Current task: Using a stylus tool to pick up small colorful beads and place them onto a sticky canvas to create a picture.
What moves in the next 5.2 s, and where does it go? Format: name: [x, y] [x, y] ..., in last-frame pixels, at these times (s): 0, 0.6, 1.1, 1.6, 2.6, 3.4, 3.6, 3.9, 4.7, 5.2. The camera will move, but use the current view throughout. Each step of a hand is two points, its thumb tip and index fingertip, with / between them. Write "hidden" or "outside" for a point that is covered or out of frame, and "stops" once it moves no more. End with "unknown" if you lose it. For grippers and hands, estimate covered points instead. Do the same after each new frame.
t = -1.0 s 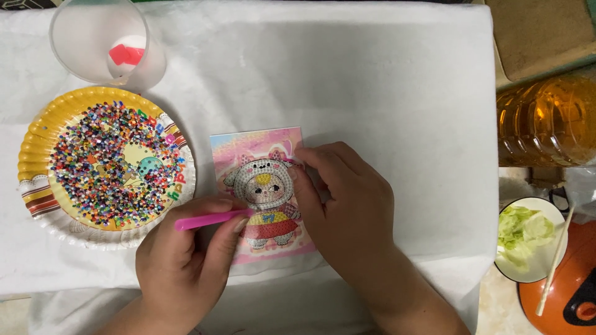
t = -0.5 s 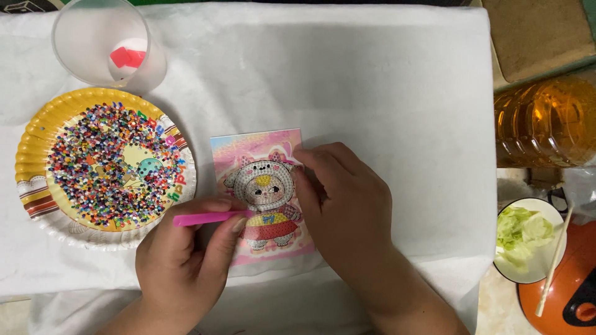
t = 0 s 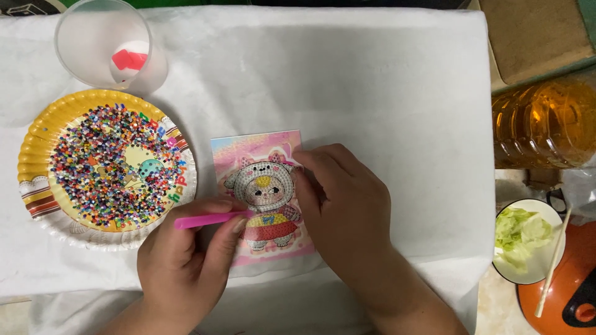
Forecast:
pink stylus pen: [215, 219] [217, 218] [219, 220] [175, 239] outside [70, 184] [56, 188] [172, 242] [220, 224] [151, 236]
left hand: [237, 222]/[226, 209] [238, 221]/[226, 211] [239, 222]/[229, 211] [207, 238]/[196, 225] outside [106, 187]/[95, 185] [89, 187]/[78, 184] [205, 244]/[194, 228] [242, 225]/[233, 213] [184, 231]/[170, 223]

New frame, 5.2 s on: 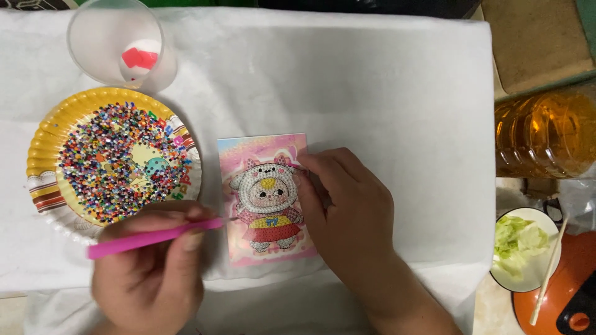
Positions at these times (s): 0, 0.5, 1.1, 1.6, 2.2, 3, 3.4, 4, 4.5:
pink stylus pen: [158, 236] [197, 232] [215, 223] [218, 221] [211, 219] [195, 228] outside outside outside
left hand: [191, 232]/[177, 223] [224, 236]/[217, 222] [239, 224]/[229, 213] [242, 222]/[235, 212] [235, 221]/[228, 211] [220, 227]/[212, 220] outside outside outside

